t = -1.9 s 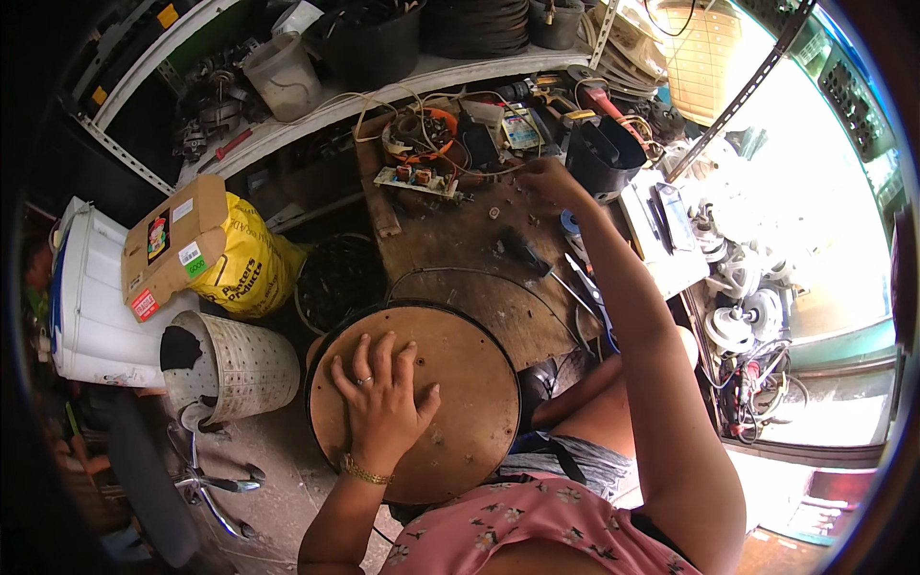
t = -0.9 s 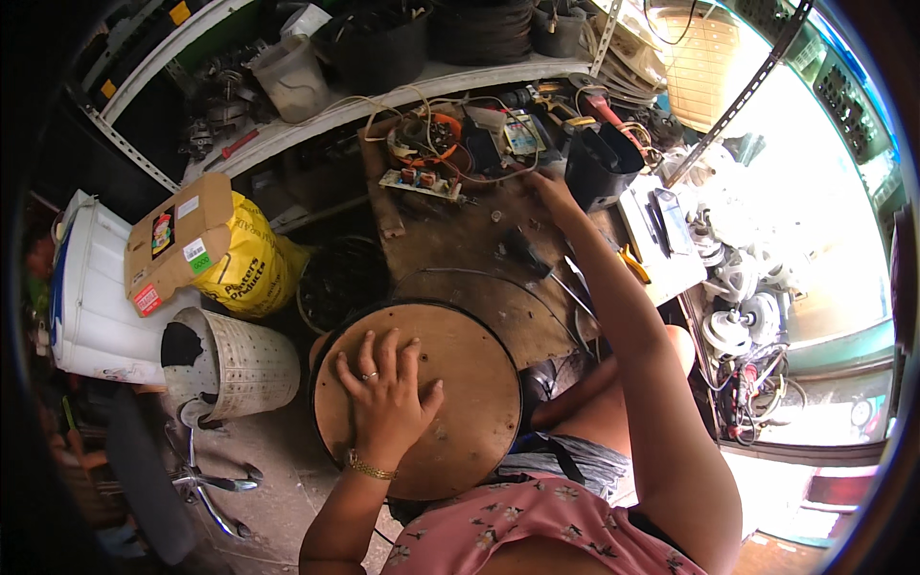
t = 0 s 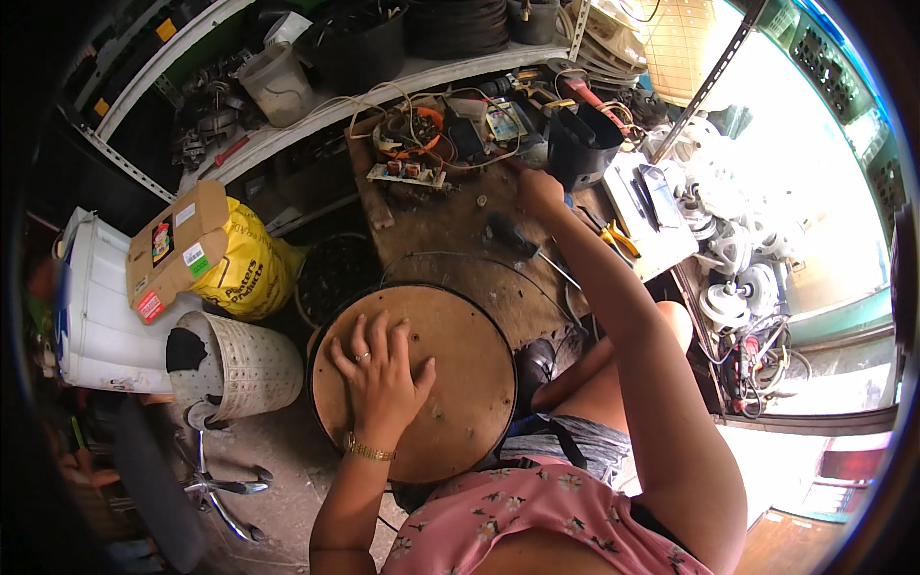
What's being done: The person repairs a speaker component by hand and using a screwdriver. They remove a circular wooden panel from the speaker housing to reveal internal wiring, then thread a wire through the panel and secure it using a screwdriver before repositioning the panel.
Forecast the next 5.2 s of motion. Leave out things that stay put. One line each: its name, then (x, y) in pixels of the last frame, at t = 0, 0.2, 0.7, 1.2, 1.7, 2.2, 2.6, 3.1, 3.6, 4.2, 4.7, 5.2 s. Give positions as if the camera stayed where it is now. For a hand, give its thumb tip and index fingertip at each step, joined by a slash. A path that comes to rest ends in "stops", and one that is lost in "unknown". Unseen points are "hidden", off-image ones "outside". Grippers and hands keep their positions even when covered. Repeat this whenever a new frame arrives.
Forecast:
left hand: (426, 362)/(401, 328) (421, 356)/(396, 319) (445, 343)/(458, 317) (462, 352)/(481, 337) (443, 322)/(468, 305) (446, 356)/(466, 349) (452, 318)/(448, 305) (460, 319)/(456, 302) (348, 295)/(344, 284) (319, 404)/(306, 386) (317, 417)/(303, 399) (329, 443)/(305, 420)
right hand: (521, 196)/(522, 182) (510, 186)/(508, 179) (501, 200)/(504, 193) (514, 190)/(512, 177) (462, 341)/(451, 335) (527, 311)/(522, 305) (515, 297)/(508, 285) (480, 304)/(476, 274) (477, 306)/(468, 286) (509, 327)/(499, 315) (524, 384)/(521, 374) (521, 416)/(521, 401)

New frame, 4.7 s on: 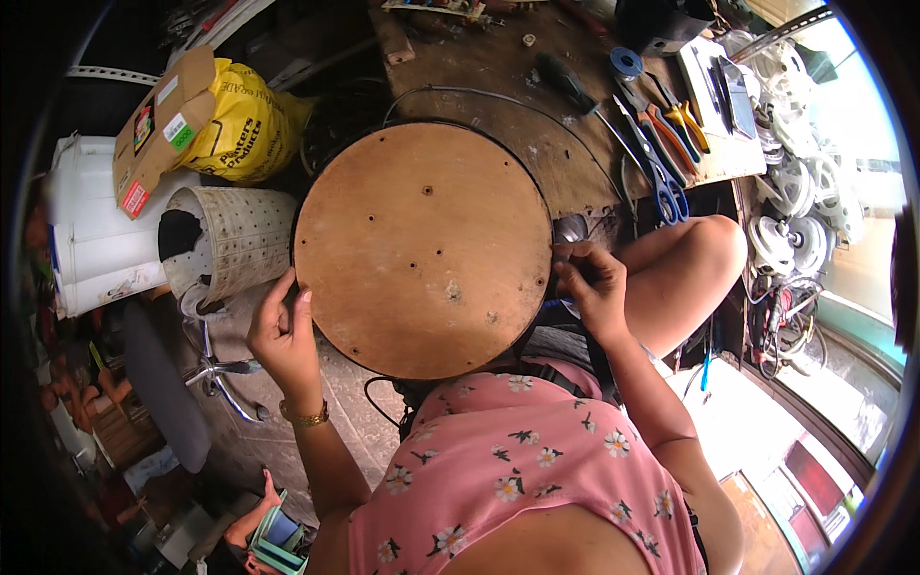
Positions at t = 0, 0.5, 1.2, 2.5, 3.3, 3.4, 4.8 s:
round wooden panel: (423, 250) (422, 250) (424, 253) (368, 92) (548, 16) (543, 23) (414, 197)
left hand: (304, 295)/(288, 274) (319, 326)/(291, 299) (308, 306)/(292, 283) (242, 135)/(260, 163) (232, 171)/(279, 146) (241, 172)/(288, 149) (286, 257)/(298, 258)
right hand: (557, 268)/(556, 255) (548, 308)/(551, 288) (561, 287)/(558, 280) (584, 94)/(536, 114) (673, 10)/(631, 3) (668, 11)/(628, 6) (530, 45)/(504, 64)

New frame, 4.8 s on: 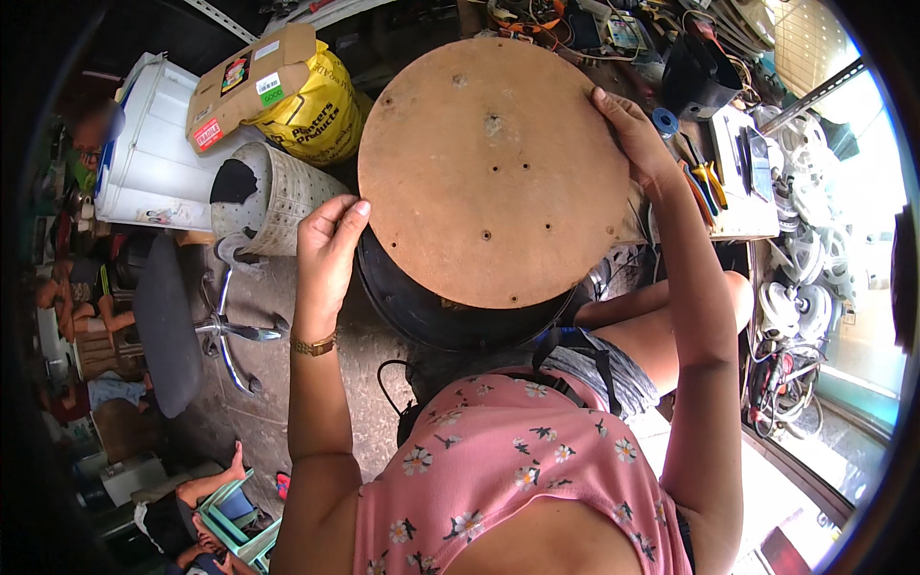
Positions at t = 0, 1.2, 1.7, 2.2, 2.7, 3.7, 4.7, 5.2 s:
round wooden panel: (494, 172) (492, 112) (525, 53) (512, 123) (480, 228) (476, 244) stops
left hand: (364, 203)/(370, 210) (306, 93)/(357, 106) (354, 118)/(420, 131) (393, 155)/(403, 154) (384, 173)/(377, 195) (392, 153)/(398, 150) (371, 207)/(376, 188) (377, 195)/(379, 176)
right hand: (594, 89)/(571, 102) (624, 76)/(598, 77) (657, 89)/(637, 82) (608, 221)/(582, 186) (580, 269)/(601, 226) (542, 324)/(602, 262) (548, 345)/(604, 260) (543, 352)/(595, 273)

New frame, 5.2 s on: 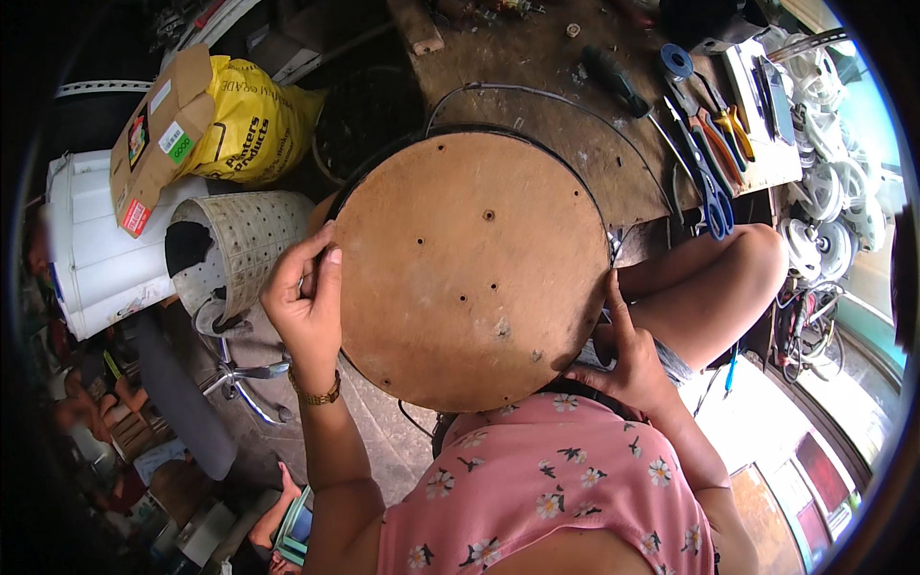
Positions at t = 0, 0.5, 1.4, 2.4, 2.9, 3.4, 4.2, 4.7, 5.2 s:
black-handled screwdriver: (641, 109) (641, 109) (641, 109) (641, 109) (641, 109) (641, 109) (641, 109) (708, 107) (813, 119)
left hand: (330, 252)/(324, 228) (332, 243)/(329, 227) (465, 266)/(464, 221) (546, 216)/(544, 181) (545, 211)/(545, 177) (544, 211)/(544, 183) (558, 191)/(548, 179) (563, 179)/(558, 169) (568, 177)/(558, 175)
right hand: (573, 373)/(619, 272) (576, 379)/(616, 281) (551, 333)/(548, 266) (647, 200)/(630, 185) (569, 178)/(567, 174) (565, 184)/(566, 172) (569, 187)/(577, 176) (625, 69)/(614, 15) unknown

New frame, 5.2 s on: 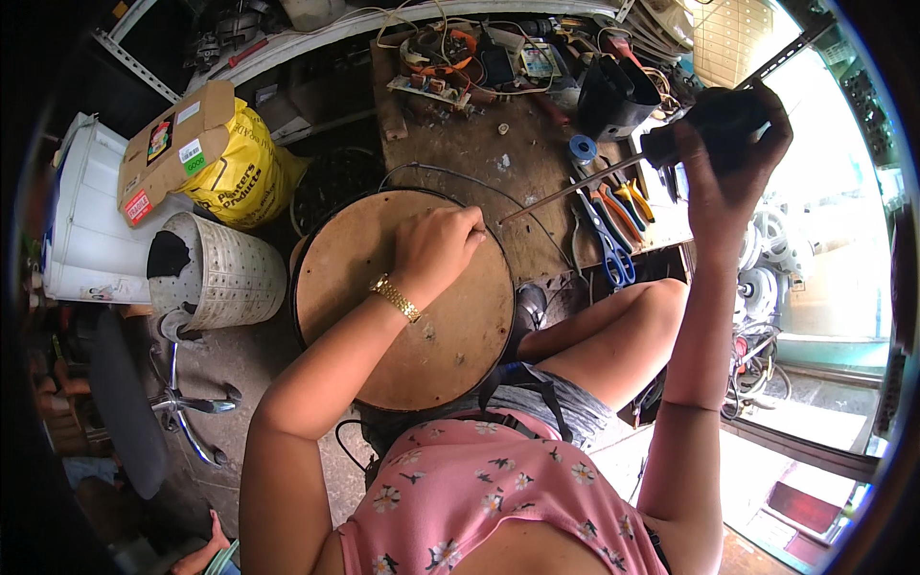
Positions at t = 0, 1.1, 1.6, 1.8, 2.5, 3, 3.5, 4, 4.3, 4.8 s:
black-handled screwdriver: (650, 152) (613, 177) (598, 178) (590, 174) (588, 173) (590, 172) (571, 169) (567, 203) (586, 182) (571, 194)
left hand: (481, 234)/(474, 232) (480, 234)/(473, 229) (482, 233)/(476, 227) (481, 234)/(476, 226) (483, 234)/(478, 225) (482, 234)/(476, 224) (500, 156)/(500, 158) (494, 151)/(509, 151) (500, 145)/(512, 147) (505, 115)/(507, 107)
right hand: (678, 120)/(748, 83) (662, 174)/(699, 117) (686, 142)/(646, 67) (674, 135)/(610, 43) (673, 123)/(627, 33) (669, 125)/(618, 52) (651, 124)/(596, 48) (650, 166)/(599, 84) (641, 133)/(618, 90) (652, 138)/(625, 102)

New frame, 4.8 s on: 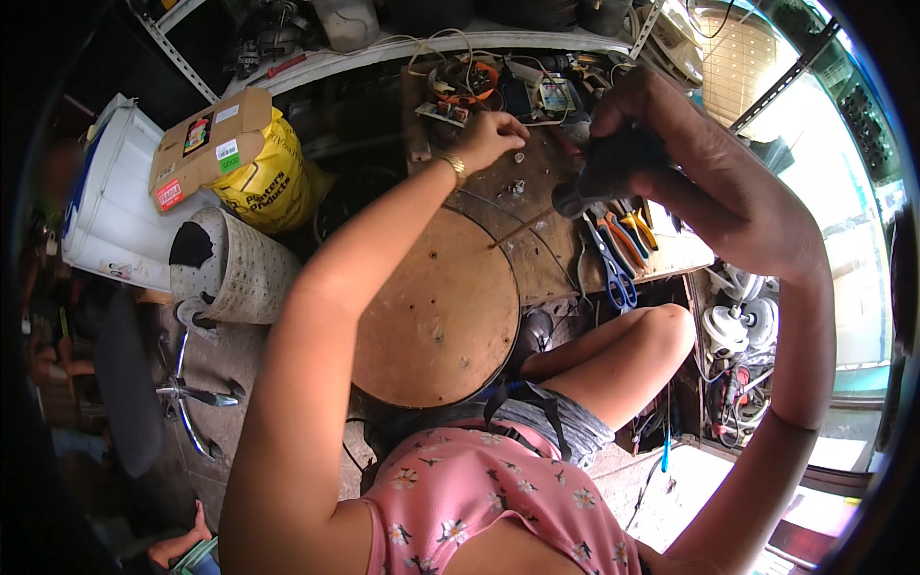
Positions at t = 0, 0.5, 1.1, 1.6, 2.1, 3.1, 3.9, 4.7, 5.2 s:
black-handled screwdriver: (571, 198) (583, 203) (567, 199) (578, 196) (577, 205) (601, 169) (609, 153) hidden hidden
small metal screw: (525, 142) (414, 159) (421, 235) (416, 225) (419, 219) (416, 214) (437, 220) (458, 232) (454, 235)
left hand: (530, 144)/(532, 137) (403, 163)/(394, 155) (422, 237)/(414, 238) (417, 231)/(408, 230) (416, 224)/(406, 221) (405, 221)/(401, 200) (430, 223)/(414, 207) (440, 244)/(429, 226) (431, 252)/(422, 225)
right hand: (638, 155)/(615, 126) (654, 166)/(618, 106) (645, 164)/(604, 93) (658, 170)/(613, 117) (645, 184)/(613, 130) (700, 184)/(719, 154) (705, 113)/(711, 96) (480, 239)/(466, 225) (467, 236)/(459, 229)

